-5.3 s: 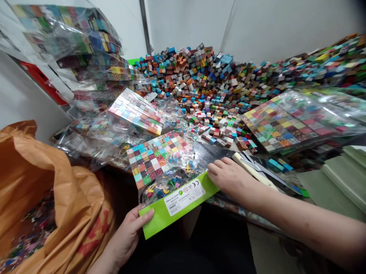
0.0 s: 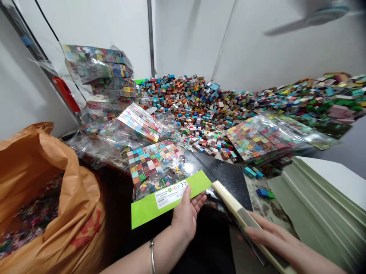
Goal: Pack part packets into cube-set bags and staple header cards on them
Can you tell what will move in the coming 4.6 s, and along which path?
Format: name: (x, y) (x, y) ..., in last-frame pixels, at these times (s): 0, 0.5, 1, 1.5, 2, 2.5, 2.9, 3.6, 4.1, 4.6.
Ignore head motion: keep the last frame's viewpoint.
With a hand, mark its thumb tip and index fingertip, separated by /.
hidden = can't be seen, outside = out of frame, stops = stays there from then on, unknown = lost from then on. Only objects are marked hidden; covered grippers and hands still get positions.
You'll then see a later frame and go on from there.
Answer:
cream plier stapler: (246, 221) (236, 219) (220, 202) (217, 202) (215, 196) (215, 200) (215, 203) (218, 202) (216, 202) (243, 210)
left hand: (191, 185)/(190, 183) (188, 185)/(187, 182) (190, 185)/(192, 184) (188, 185)/(193, 187) (188, 184)/(193, 195) (187, 184)/(191, 193) (187, 185)/(191, 194) (189, 185)/(191, 192) stops
right hand: (252, 225)/(238, 212) (236, 218)/(228, 210) (219, 201)/(213, 195) (212, 205)/(213, 211) (203, 198)/(214, 211) (207, 208)/(207, 210) (206, 207)/(207, 216) (216, 210)/(212, 204) (216, 210)/(221, 215) (242, 221)/(243, 221)

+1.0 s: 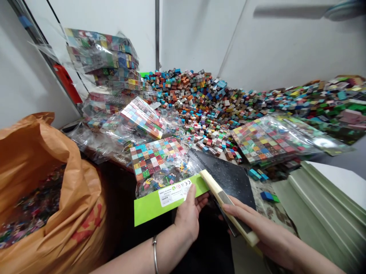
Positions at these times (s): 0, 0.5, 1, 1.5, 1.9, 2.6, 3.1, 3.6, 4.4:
cream plier stapler: (228, 205) (224, 204) (222, 199) (221, 202) (222, 206) (225, 204) (222, 204) (250, 214) (233, 183)
left hand: (195, 185)/(196, 184) (193, 185)/(197, 187) (193, 184)/(198, 195) (192, 184)/(195, 194) (192, 185)/(195, 194) (195, 185)/(196, 192) (194, 185)/(195, 192) (193, 185)/(195, 191) (198, 193)/(204, 198)
right hand: (227, 205)/(218, 197) (218, 207)/(219, 213) (208, 199)/(219, 213) (212, 209)/(212, 212) (212, 208)/(212, 218) (222, 212)/(218, 206) (222, 213)/(227, 218) (249, 225)/(249, 225) (214, 192)/(203, 177)

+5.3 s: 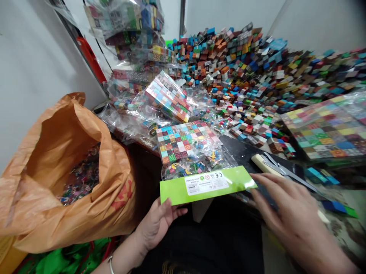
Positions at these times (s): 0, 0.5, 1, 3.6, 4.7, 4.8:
cream plier stapler: (283, 180) (283, 180) (283, 180) (239, 238) (223, 218) (223, 217)
left hand: (169, 197)/(177, 186) (203, 206)/(205, 191) (198, 187)/(203, 180) (194, 186)/(195, 184) (193, 186)/(198, 181) (193, 186)/(199, 182)
right hand: (244, 193)/(240, 179) (208, 180)/(208, 181) (200, 179)/(202, 179) (245, 247)/(225, 234) (217, 232)/(210, 217) (217, 231)/(211, 216)

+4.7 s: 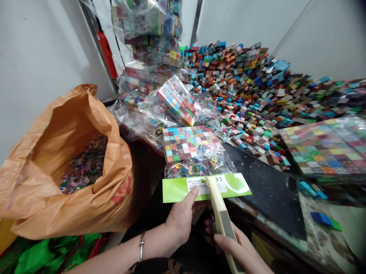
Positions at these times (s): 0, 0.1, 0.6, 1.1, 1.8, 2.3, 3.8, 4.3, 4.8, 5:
cream plier stapler: (222, 219) (223, 219) (219, 218) (217, 215) (216, 209) (213, 208) (216, 216) (247, 205) (276, 195) (287, 191)
left hand: (196, 187)/(200, 183) (196, 186)/(201, 183) (196, 186)/(201, 183) (194, 185)/(203, 187) (218, 200)/(216, 193) (216, 200)/(215, 192) (201, 192)/(210, 191) (193, 186)/(201, 184) (197, 187)/(199, 181) (198, 188)/(199, 182)
right hand: (217, 231)/(210, 217) (218, 230)/(210, 217) (214, 227)/(207, 216) (208, 218)/(203, 223) (203, 212)/(206, 230) (203, 214)/(208, 232) (209, 232)/(207, 231) unknown

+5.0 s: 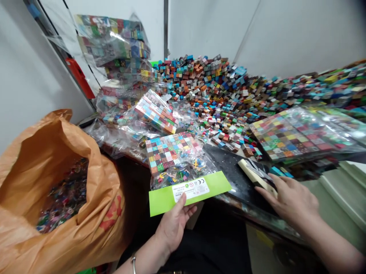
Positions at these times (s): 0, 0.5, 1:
cream plier stapler: (259, 180) (268, 186) (268, 186)
left hand: (184, 194)/(186, 187) (186, 196)/(187, 190) (185, 196)/(192, 191)
right hand: (257, 184)/(266, 175) (218, 172)/(220, 179) (204, 195)/(198, 176)

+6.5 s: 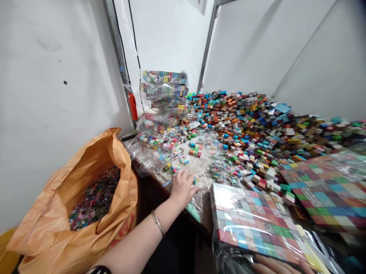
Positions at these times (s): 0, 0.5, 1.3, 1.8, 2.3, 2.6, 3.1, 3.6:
small clear part packet: (192, 180) (169, 186) (165, 184) (171, 182) (174, 192) (174, 194) (181, 200) (176, 195)
small clear part packet: (185, 161) (185, 161) (185, 161) (186, 165) (178, 190) (178, 192) (183, 196) (178, 193)
small clear part packet: (217, 169) (217, 169) (217, 169) (217, 169) (217, 169) (219, 158) (233, 158) (205, 168)
left hand: (198, 188)/(198, 174) (174, 185)/(177, 180) (170, 175)/(172, 173) (170, 173)/(173, 169) (182, 183)/(181, 182) (184, 188)/(183, 187) (189, 192)/(189, 191) (185, 187)/(184, 189)

